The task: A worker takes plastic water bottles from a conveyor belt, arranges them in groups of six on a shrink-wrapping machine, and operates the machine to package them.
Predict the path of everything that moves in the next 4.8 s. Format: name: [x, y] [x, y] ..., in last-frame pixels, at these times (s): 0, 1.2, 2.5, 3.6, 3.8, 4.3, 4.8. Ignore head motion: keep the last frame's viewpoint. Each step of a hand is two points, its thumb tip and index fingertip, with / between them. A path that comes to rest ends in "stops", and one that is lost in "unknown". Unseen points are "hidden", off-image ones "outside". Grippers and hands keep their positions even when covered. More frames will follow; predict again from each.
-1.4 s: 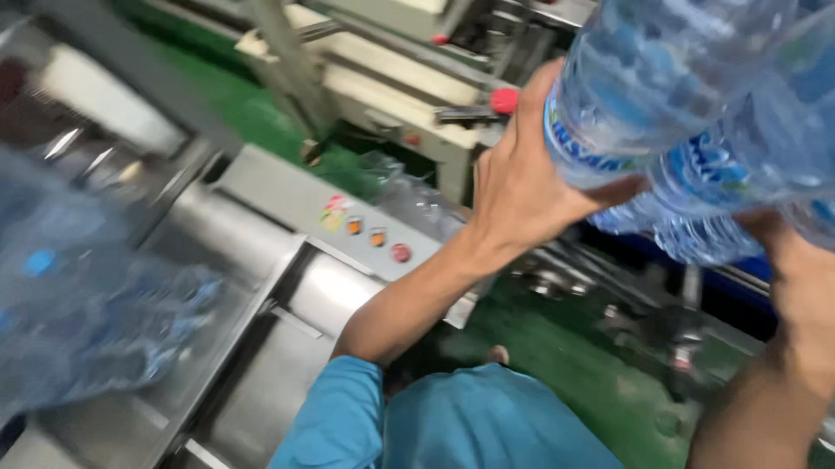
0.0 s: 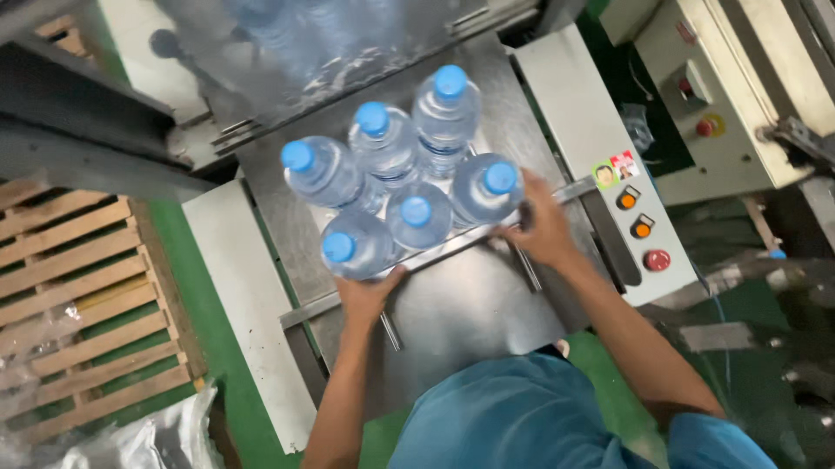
bunch of three blue-capped water bottles: hidden hidden outside outside outside [379, 246] [476, 122]
left hand: [400, 278]/[349, 251] [596, 358]/[597, 346] outside outside [815, 355]/[743, 214] [401, 209]/[320, 177] [449, 158]/[383, 107]
right hand: [498, 234]/[518, 188] [654, 383]/[654, 373] outside outside outside [469, 179]/[505, 117] [498, 153]/[538, 120]

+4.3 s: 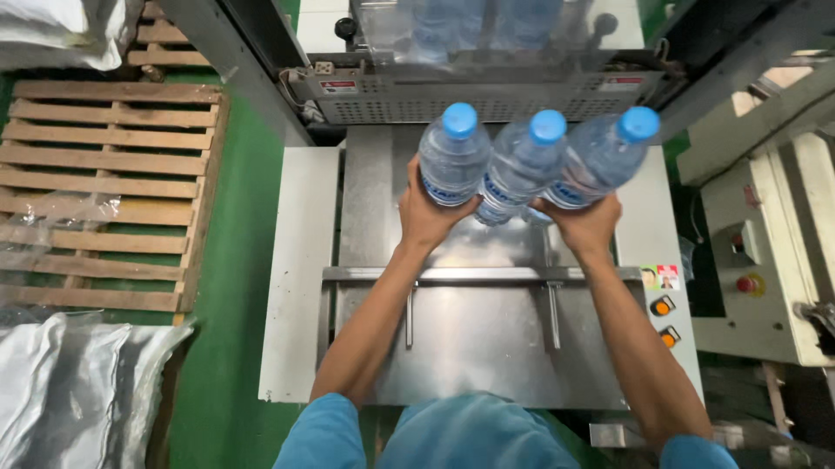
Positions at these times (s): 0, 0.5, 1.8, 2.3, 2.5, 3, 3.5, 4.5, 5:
bunch of three blue-capped water bottles: [521, 167] [584, 156] hidden hidden hidden hidden [447, 143] stops
bunch of three blue-capped water bottles: hidden hidden outside outside outside outside outside [454, 220] [441, 209]
left hand: [482, 205]/[427, 155] [529, 191]/[491, 132] outside outside outside outside [761, 395]/[721, 269] [429, 258]/[379, 221] [444, 349]/[445, 337]
right hand: [538, 215]/[589, 178] [568, 209]/[611, 197] outside outside outside outside [822, 420]/outside [495, 259]/[529, 222] [618, 345]/[633, 331]

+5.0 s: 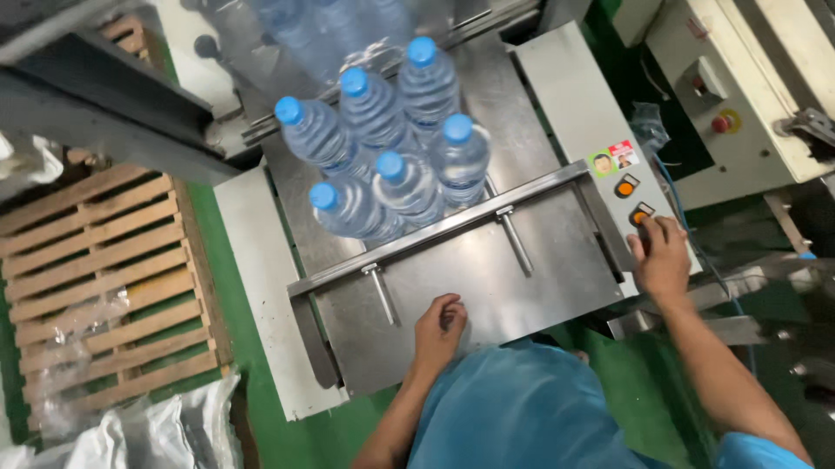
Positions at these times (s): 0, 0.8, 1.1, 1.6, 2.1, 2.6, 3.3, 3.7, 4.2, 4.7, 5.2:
bunch of three blue-capped water bottles: hidden outside outside outside outside outside [374, 103] [372, 123] [357, 92] stops
left hand: [463, 319]/[461, 307] [817, 328]/outside outside outside outside outside [367, 148]/[294, 135] [371, 157]/[308, 154] [426, 182]/[389, 162] outside outside
right hand: [634, 245]/[645, 225] outside outside outside outside outside [431, 136]/[463, 85] [414, 147]/[454, 103] [548, 210]/[562, 174] outside outside

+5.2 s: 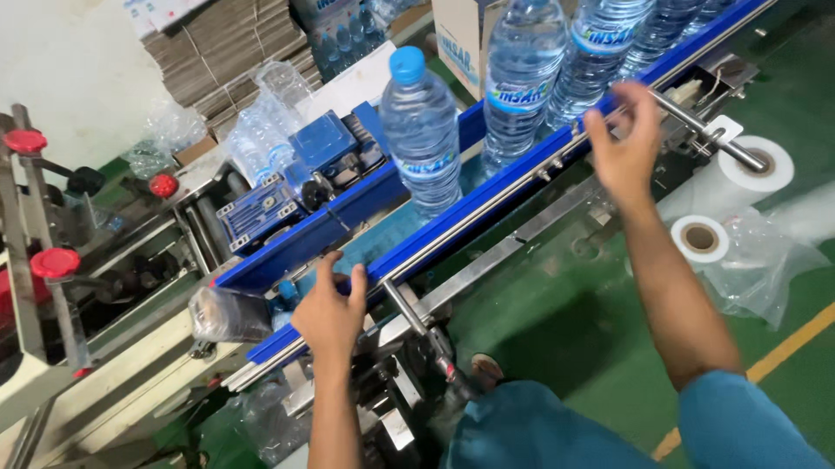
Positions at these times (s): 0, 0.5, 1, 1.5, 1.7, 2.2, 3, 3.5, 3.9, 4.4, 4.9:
bunch of three blue-capped water bottles: [521, 85] [481, 105] [379, 154] [104, 423] outside outside outside outside hidden hidden hidden
bunch of three blue-capped water bottles: hidden hidden hidden hidden hidden hidden hidden hidden hidden [480, 141] [454, 146]
left hand: [359, 273]/[342, 263] [425, 219]/[364, 174] [369, 220]/[291, 205] outside outside outside outside outside outside [325, 332]/[320, 320] [412, 240]/[337, 208]
right hand: [594, 119]/[617, 93] [535, 123]/[552, 83] [430, 174]/[447, 139] [268, 289]/[266, 276] outside outside outside outside/[270, 462] [336, 430]/[322, 412] [519, 251]/[516, 238] [513, 150]/[551, 107]

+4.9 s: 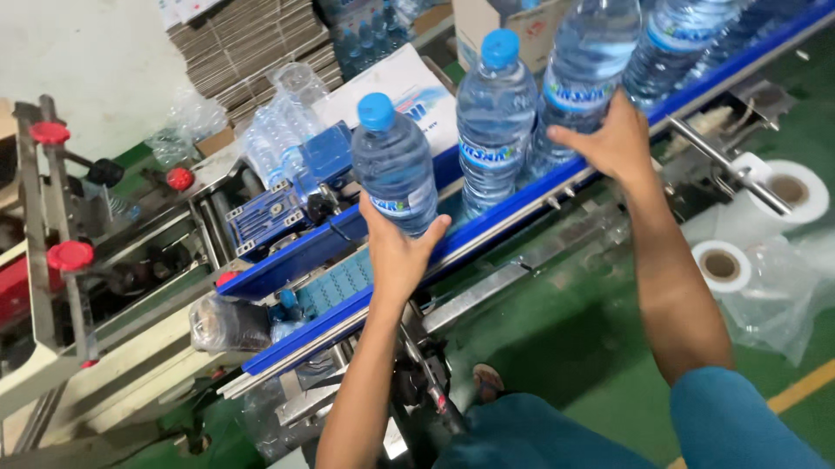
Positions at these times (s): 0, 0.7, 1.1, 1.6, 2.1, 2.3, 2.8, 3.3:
bunch of three blue-capped water bottles: [494, 130] [378, 182] [127, 417] outside outside outside outside hidden
left hand: [444, 225]/[369, 189] [354, 265]/[263, 228] outside outside outside outside outside [328, 374]/[322, 367]
right hand: [552, 140]/[594, 97] [430, 194]/[451, 143] [293, 307]/[299, 286] outside outside outside outside [522, 380]/[505, 324]

